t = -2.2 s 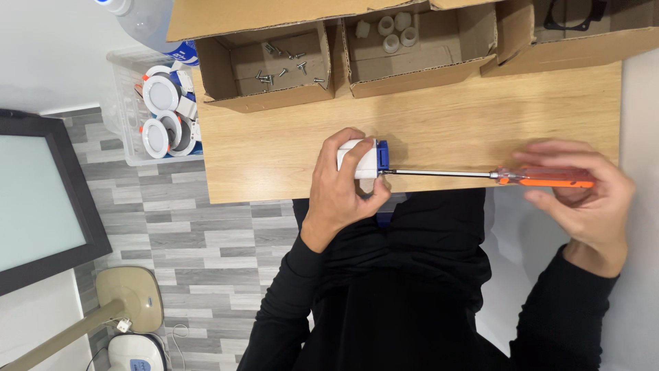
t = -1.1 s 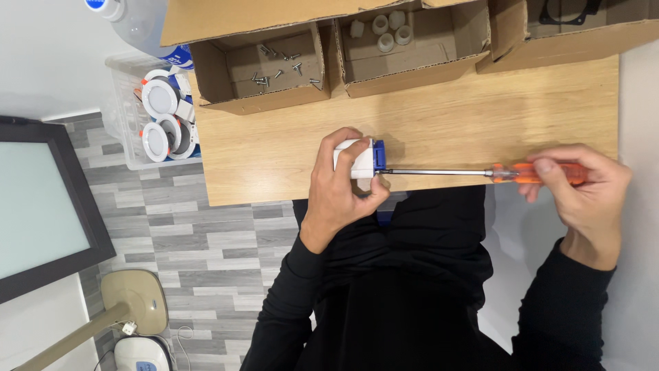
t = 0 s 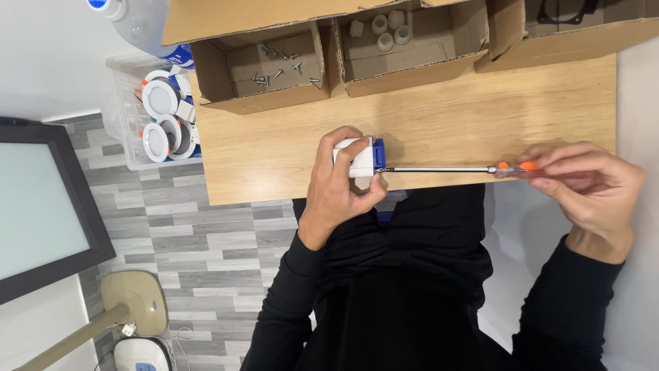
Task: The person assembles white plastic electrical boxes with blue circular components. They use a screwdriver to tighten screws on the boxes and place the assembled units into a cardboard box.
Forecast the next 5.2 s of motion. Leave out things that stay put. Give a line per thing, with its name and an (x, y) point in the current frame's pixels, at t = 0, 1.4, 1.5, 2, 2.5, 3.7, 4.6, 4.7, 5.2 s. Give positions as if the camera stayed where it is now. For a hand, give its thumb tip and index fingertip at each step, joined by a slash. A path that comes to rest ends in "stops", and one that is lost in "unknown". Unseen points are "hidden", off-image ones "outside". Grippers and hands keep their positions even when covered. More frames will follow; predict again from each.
orange-handled screwdriver: (491, 170) (507, 165) (508, 166) (538, 136) (526, 151) (494, 163) (486, 169) stops
small silver screw: (378, 171) (341, 126) (338, 123) (284, 89) (227, 53) stops
left hand: (377, 171)/(366, 141) (363, 155)/(355, 153) (333, 131)/(326, 132) (297, 92)/(281, 106) (395, 176)/(372, 139) (390, 172)/(383, 143) stops
right hand: (531, 186)/(545, 170) (562, 178)/(565, 164) (564, 179)/(564, 165) (581, 180)/(589, 153) (608, 159)/(609, 151) (561, 160)/(560, 154) (546, 162)/(533, 140) (544, 152)/(528, 151) (530, 181)/(552, 157)

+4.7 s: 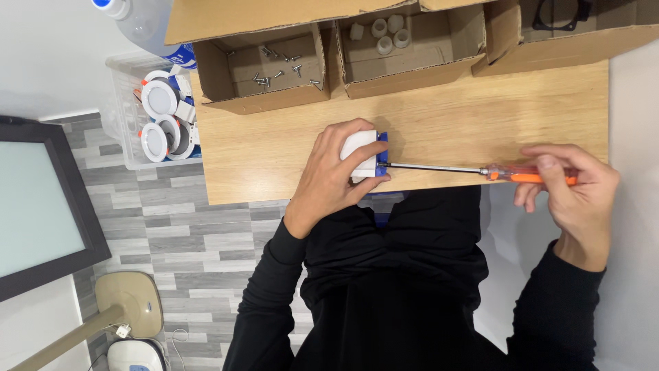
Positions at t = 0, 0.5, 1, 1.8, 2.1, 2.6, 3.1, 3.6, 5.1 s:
left hand: (391, 174)/(384, 145) (390, 173)/(383, 144) (391, 173)/(384, 144) (390, 172)/(383, 143) (391, 173)/(384, 144) (391, 180)/(384, 145) (392, 179)/(384, 145) (392, 179)/(384, 145) (378, 167)/(383, 144)
right hand: (540, 154)/(525, 154) (527, 183)/(548, 160) (526, 176)/(535, 161) (520, 180)/(533, 168) (533, 184)/(537, 148) (526, 182)/(539, 171) (529, 170)/(532, 159) (520, 183)/(532, 154) (524, 182)/(543, 161)

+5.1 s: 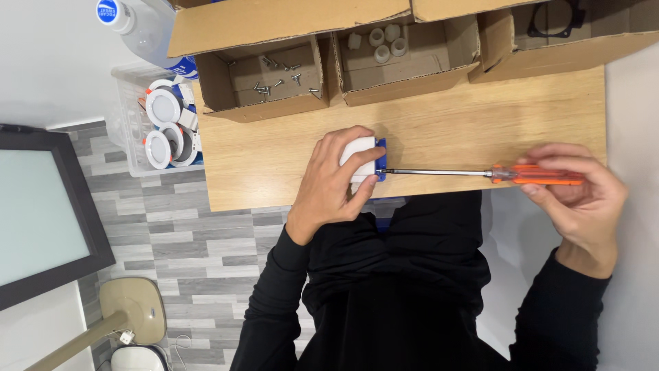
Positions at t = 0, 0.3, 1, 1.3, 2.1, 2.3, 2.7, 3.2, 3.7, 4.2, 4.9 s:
orange-handled screwdriver: (487, 173) (486, 179) (491, 178) (496, 181) (507, 166) (504, 164) (505, 185) (506, 178) (497, 176) (496, 175) (490, 178)
left hand: (376, 174)/(381, 151) (376, 171)/(380, 152) (382, 170)/(380, 155) (386, 169)/(383, 160) (289, 90)/(273, 110) (349, 142)/(338, 142) (390, 181)/(379, 142) (391, 180)/(381, 160) (386, 174)/(384, 162) (384, 173)/(388, 162) (380, 176)/(394, 165)
right hand: (523, 187)/(540, 166) (536, 165)/(526, 165) (534, 190)/(544, 182) (540, 195)/(550, 186) (561, 184)/(571, 178) (553, 194)/(566, 180) (584, 179)/(578, 175) (584, 176)/(580, 172) (571, 177)/(570, 171) (570, 174)/(569, 168) (546, 179)/(543, 169)

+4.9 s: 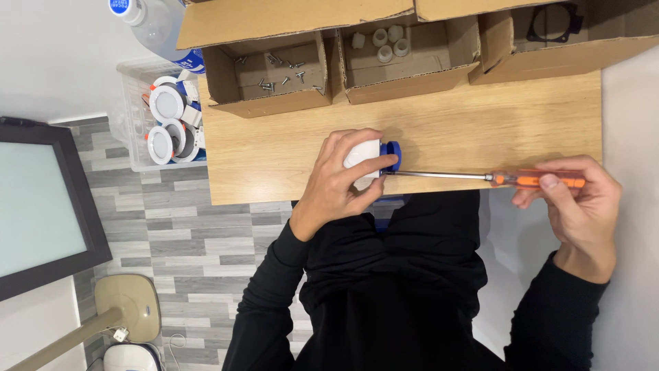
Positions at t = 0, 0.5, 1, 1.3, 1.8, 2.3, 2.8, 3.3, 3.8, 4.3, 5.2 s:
orange-handled screwdriver: (488, 177) (484, 180) (489, 178) (486, 180) (490, 175) (489, 180) (485, 180) (487, 175) (487, 180) (489, 188) (509, 177)
right hand: (543, 178)/(540, 168) (558, 178)/(530, 163) (535, 192)/(552, 176) (560, 165)/(528, 166) (535, 188)/(548, 175) (536, 179)/(536, 171) (542, 164)/(523, 173) (520, 190)/(545, 170) (529, 188)/(547, 171) (537, 197)/(554, 178) (561, 191)/(588, 181)

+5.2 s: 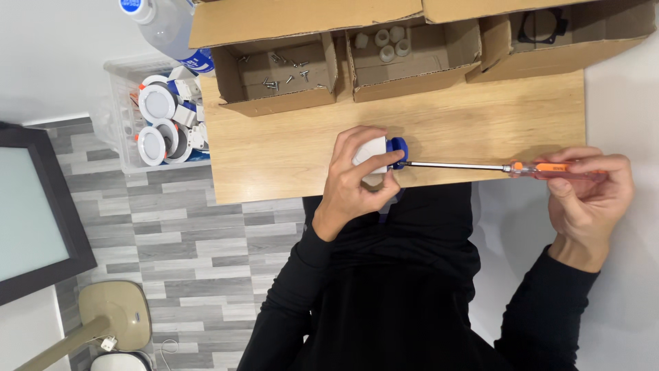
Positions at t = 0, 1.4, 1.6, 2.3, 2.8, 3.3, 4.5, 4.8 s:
white electrical box with blue cap: (379, 155) (378, 158) (380, 155) (382, 148) (382, 148) (378, 146) (373, 131) (373, 132)
orange-handled screwdriver: (506, 168) (492, 161) (495, 166) (513, 162) (514, 155) (502, 150) (488, 141) (487, 145)
left hand: (389, 168)/(401, 155) (392, 170)/(401, 159) (393, 169)/(402, 156) (377, 147)/(371, 146) (320, 103)/(309, 109) (404, 162)/(383, 126) (394, 147)/(390, 135) (393, 148)/(393, 135)
right hand: (554, 179)/(577, 170) (559, 160)/(537, 145) (540, 166)/(541, 156) (573, 170)/(578, 159) (574, 168)/(574, 154) (568, 134)/(570, 130) (553, 124)/(557, 123) (543, 121)/(549, 138)

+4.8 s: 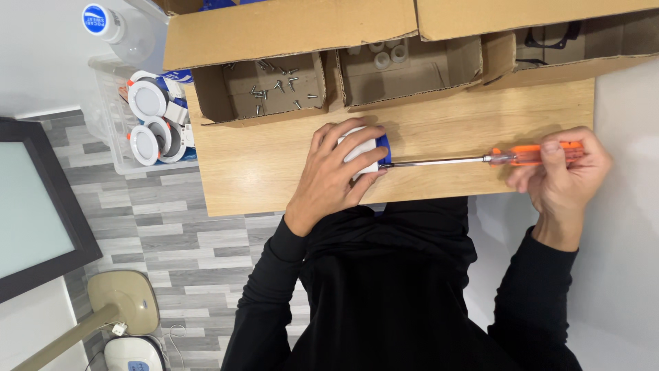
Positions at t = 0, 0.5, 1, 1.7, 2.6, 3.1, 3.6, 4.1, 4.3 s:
right hand: (546, 137)/(552, 154) (530, 162)/(540, 149) (540, 157)/(522, 145) (544, 146)/(522, 144) (522, 161)/(523, 155) (528, 150)/(513, 152) (522, 176)/(545, 157) (523, 168)/(533, 154) (521, 176)/(541, 162)

